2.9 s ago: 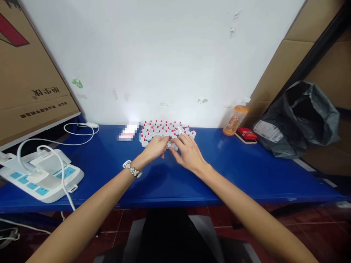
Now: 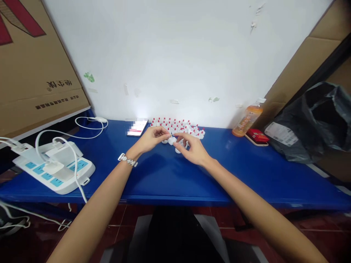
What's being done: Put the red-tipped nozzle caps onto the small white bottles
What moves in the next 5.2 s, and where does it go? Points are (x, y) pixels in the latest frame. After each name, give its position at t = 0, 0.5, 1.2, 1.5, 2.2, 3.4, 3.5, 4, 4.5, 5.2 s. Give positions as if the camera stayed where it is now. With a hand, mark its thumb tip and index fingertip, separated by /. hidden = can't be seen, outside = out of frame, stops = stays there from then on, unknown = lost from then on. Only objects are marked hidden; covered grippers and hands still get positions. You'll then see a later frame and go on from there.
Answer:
white plastic nozzle cap: (172, 140) (184, 144) (185, 139) (189, 137) (197, 135) hidden hidden hidden hidden hidden
white plastic nozzle cap: hidden hidden hidden hidden hidden hidden hidden (187, 134) (186, 139) (202, 131)
left hand: (172, 136)/(169, 138) (182, 139)/(178, 145) (183, 129)/(178, 142) (186, 137)/(184, 143) unknown
right hand: (176, 144)/(174, 138) (185, 136)/(183, 145) (184, 142)/(182, 137) (190, 133)/(188, 138) (191, 135)/(194, 133) (185, 133)/(185, 130) (185, 133)/(186, 132) (187, 127)/(186, 129) (188, 133)/(181, 136) (197, 129)/(195, 131)

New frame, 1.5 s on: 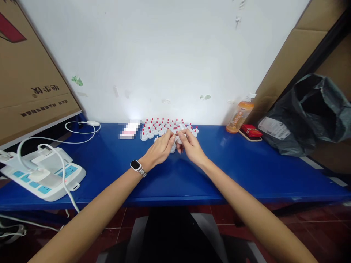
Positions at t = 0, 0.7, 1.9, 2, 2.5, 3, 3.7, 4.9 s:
white plastic nozzle cap: (179, 137) (187, 135) hidden hidden hidden hidden hidden hidden
white plastic nozzle cap: hidden hidden hidden hidden (178, 134) (176, 139) (192, 131) hidden
right hand: (178, 133)/(178, 138) (181, 135)/(184, 133) (177, 132)/(178, 130) (178, 133)/(179, 132) (177, 127)/(177, 129) (177, 133)/(172, 136) (187, 129)/(186, 131) (178, 128)/(177, 131)

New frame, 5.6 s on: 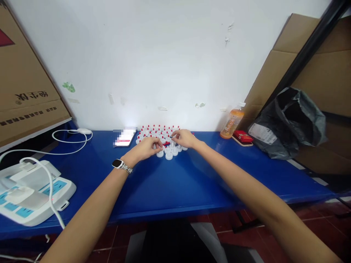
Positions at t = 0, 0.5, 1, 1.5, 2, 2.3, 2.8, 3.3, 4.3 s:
white plastic nozzle cap: hidden hidden hidden (160, 139) (171, 141) (183, 133) hidden hidden hidden
left hand: (163, 150)/(162, 150) (157, 145)/(158, 141) (147, 140)/(147, 138) (158, 135)/(157, 136) (169, 139)/(166, 145) (157, 124)/(155, 135) (162, 134)/(161, 138) (158, 139)/(157, 142) (159, 139)/(157, 142)
right hand: (174, 139)/(172, 139) (175, 144)/(173, 143) (159, 140)/(159, 140) (162, 137)/(161, 137) (170, 135)/(168, 147) (178, 135)/(178, 131) (181, 134)/(181, 135) (177, 136)/(176, 137) (168, 136)/(170, 135)

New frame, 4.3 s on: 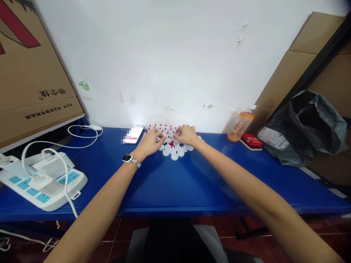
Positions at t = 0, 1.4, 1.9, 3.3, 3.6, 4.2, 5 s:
white plastic nozzle cap: (175, 139) (181, 142) (183, 138) hidden hidden hidden hidden
left hand: (166, 137)/(164, 141) (179, 138)/(176, 143) (180, 134)/(176, 142) (169, 136)/(168, 137) (170, 135)/(169, 136) (170, 132)/(166, 135) (175, 135)/(172, 141)
right hand: (174, 135)/(176, 135) (180, 132)/(178, 140) (181, 136)/(180, 138) (174, 135)/(175, 136) (175, 134)/(175, 135) (174, 130)/(173, 132) (178, 130)/(178, 143)

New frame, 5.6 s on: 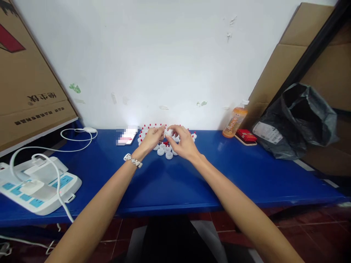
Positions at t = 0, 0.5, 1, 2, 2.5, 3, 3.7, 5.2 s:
white plastic nozzle cap: (168, 134) (171, 133) (188, 124) hidden hidden hidden hidden hidden
white plastic nozzle cap: hidden hidden hidden hidden hidden (177, 135) (172, 141) hidden
left hand: (167, 124)/(160, 135) (168, 126)/(164, 135) (161, 124)/(158, 130) (166, 145)/(165, 146) (168, 141)/(166, 145) (168, 140)/(167, 143) (171, 141)/(169, 146) (164, 137)/(164, 140)
right hand: (167, 136)/(167, 131) (168, 135)/(169, 130) (185, 125)/(186, 124) (180, 140)/(178, 139) (181, 134)/(180, 133) (180, 133)/(178, 133) (169, 132)/(171, 136) (181, 133)/(180, 132)

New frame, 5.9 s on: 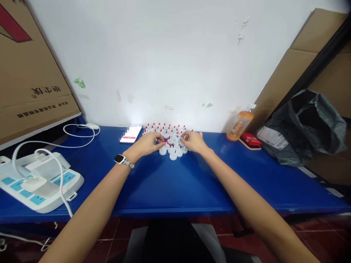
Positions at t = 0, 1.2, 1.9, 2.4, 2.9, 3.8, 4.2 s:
white plastic nozzle cap: (182, 142) (170, 134) (177, 136) (177, 128) (177, 134) hidden hidden
left hand: (166, 143)/(164, 144) (166, 132)/(166, 134) (173, 132)/(171, 137) (175, 122)/(174, 132) (173, 127)/(168, 134) (172, 137)/(171, 138) (166, 129)/(164, 130)
right hand: (182, 139)/(181, 139) (170, 129)/(166, 130) (176, 126)/(175, 133) (175, 129)/(174, 126) (176, 136)/(172, 133) (187, 133)/(188, 134) (180, 128)/(179, 128)

